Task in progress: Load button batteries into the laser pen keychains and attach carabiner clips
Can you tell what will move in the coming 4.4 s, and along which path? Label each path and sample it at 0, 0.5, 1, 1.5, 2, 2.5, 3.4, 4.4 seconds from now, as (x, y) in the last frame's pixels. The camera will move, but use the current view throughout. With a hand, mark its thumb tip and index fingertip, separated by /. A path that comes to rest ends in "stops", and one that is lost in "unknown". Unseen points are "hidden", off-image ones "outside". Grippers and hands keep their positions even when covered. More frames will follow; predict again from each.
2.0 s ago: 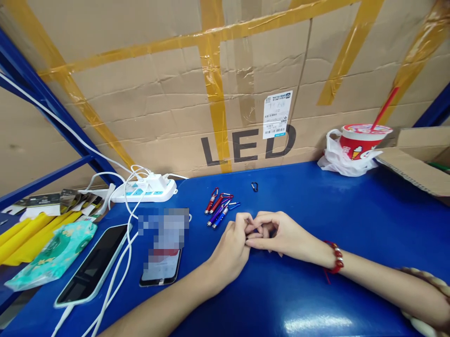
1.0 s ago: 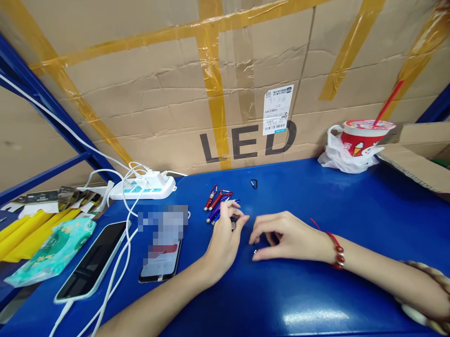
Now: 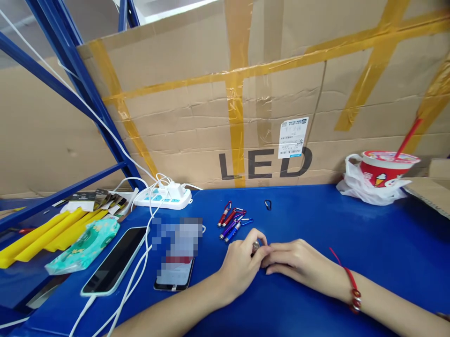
black laser pen: (255, 247) (252, 240) (251, 238) (251, 238) stops
left hand: (266, 244)/(268, 249) (263, 235)/(265, 243) (262, 233)/(262, 244) (262, 232)/(262, 243) (261, 233)/(262, 239) (261, 236)/(263, 241) (261, 234)/(264, 241) (263, 236)/(264, 246)
right hand: (266, 269)/(262, 275) (264, 267)/(258, 271) (270, 258)/(261, 263) (270, 250)/(264, 244) (270, 250)/(269, 249) (269, 252)/(272, 257) (270, 241)/(262, 243) (271, 239)/(261, 236)

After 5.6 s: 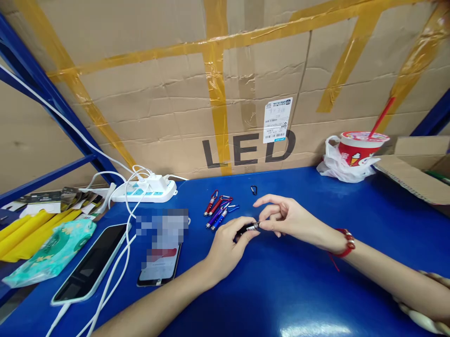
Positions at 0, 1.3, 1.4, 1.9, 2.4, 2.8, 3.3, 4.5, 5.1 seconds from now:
small silver end cap: (257, 225) (256, 229) (257, 229) (261, 235) (257, 231) (257, 229) (258, 233) (257, 231) (257, 229)
left hand: (256, 229)/(260, 226) (255, 230)/(263, 233) (256, 231)/(265, 235) (254, 236)/(261, 242) (253, 233)/(261, 235) (255, 232)/(265, 227) (255, 239)/(255, 238) (253, 235)/(263, 229) (252, 234)/(260, 230)
right hand: (258, 224)/(253, 208) (259, 232)/(258, 230) (261, 234)/(259, 234) (258, 235)/(263, 236) (254, 232)/(260, 235) (255, 233)/(259, 236) (258, 234)/(264, 242) (256, 228)/(271, 244) (254, 225)/(276, 243)

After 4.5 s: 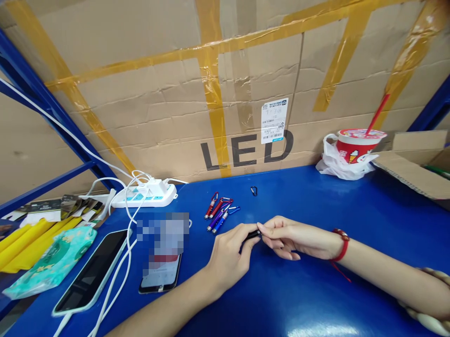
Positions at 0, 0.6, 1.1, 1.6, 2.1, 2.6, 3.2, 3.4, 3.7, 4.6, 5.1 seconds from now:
black laser pen: (252, 235) (251, 234) (249, 229) stops
left hand: (255, 236)/(264, 230) (254, 236)/(262, 232) (250, 230)/(257, 225) (250, 231)/(257, 226) (251, 233)/(259, 226) (249, 231)/(256, 225) (249, 229)/(257, 226) (249, 230)/(256, 227) (249, 229)/(256, 227) (250, 229)/(251, 219) (250, 227)/(255, 222)
right hand: (257, 230)/(273, 246) (255, 227)/(278, 244) (255, 214)/(269, 235) (253, 212)/(275, 233) (253, 217)/(271, 232) (251, 221)/(255, 226) stops

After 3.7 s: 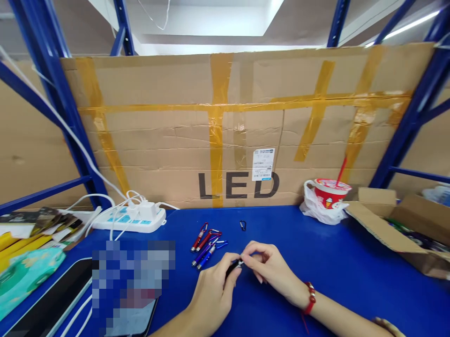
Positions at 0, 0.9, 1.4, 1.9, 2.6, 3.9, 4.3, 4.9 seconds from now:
left hand: (236, 267)/(243, 264) (237, 266)/(238, 256) (237, 265)/(242, 260) (237, 267)/(245, 264) stops

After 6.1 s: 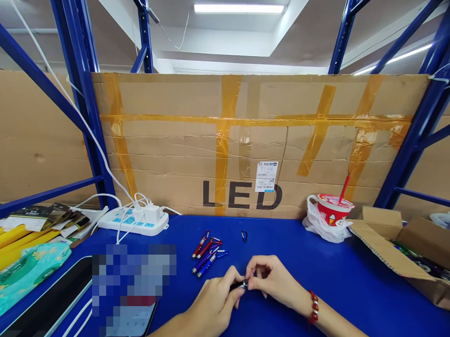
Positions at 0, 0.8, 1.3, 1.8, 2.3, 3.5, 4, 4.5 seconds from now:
black laser pen: (238, 285) (238, 282) (240, 289) (239, 282) (236, 275) (237, 281) (237, 277) (241, 286)
small silver end cap: (245, 284) (243, 282) (244, 281) (244, 281) (240, 274) (244, 278) (242, 276) (245, 284)
left hand: (239, 288)/(244, 291) (238, 286)/(244, 293) (236, 293)/(244, 300) (238, 284)/(247, 291) (236, 277)/(243, 277) (239, 285)/(246, 286) (237, 281)/(245, 281) (240, 291)/(248, 290)
right hand: (239, 281)/(245, 282) (243, 280)/(249, 291) (240, 281)/(250, 306) (240, 268)/(253, 301) (249, 267)/(244, 267) (241, 277)/(251, 290) (248, 276)/(245, 280) (246, 285)/(250, 288)

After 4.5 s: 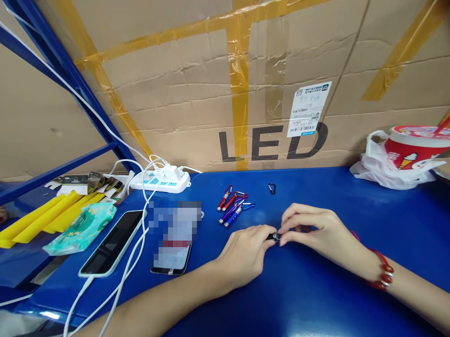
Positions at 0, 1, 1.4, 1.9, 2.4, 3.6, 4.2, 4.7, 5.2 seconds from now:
small silver end cap: (276, 236) (279, 245) (276, 240) (277, 240) (277, 240) (279, 242) (278, 242) (277, 238) (279, 234)
left hand: (270, 240)/(280, 240) (272, 248)/(275, 247) (271, 244)/(273, 244) (271, 245)/(273, 245) (270, 245)/(275, 247) (274, 246)/(277, 248) (273, 247)/(277, 248) (271, 239)/(280, 237) (273, 240)/(279, 234)
right hand: (279, 238)/(282, 239) (281, 244)/(281, 249) (282, 240)/(277, 243) (283, 242)/(283, 246) (283, 242)/(283, 248) (287, 241)/(283, 243) (285, 240)/(283, 243) (286, 238)/(284, 240) (287, 236)/(281, 234)

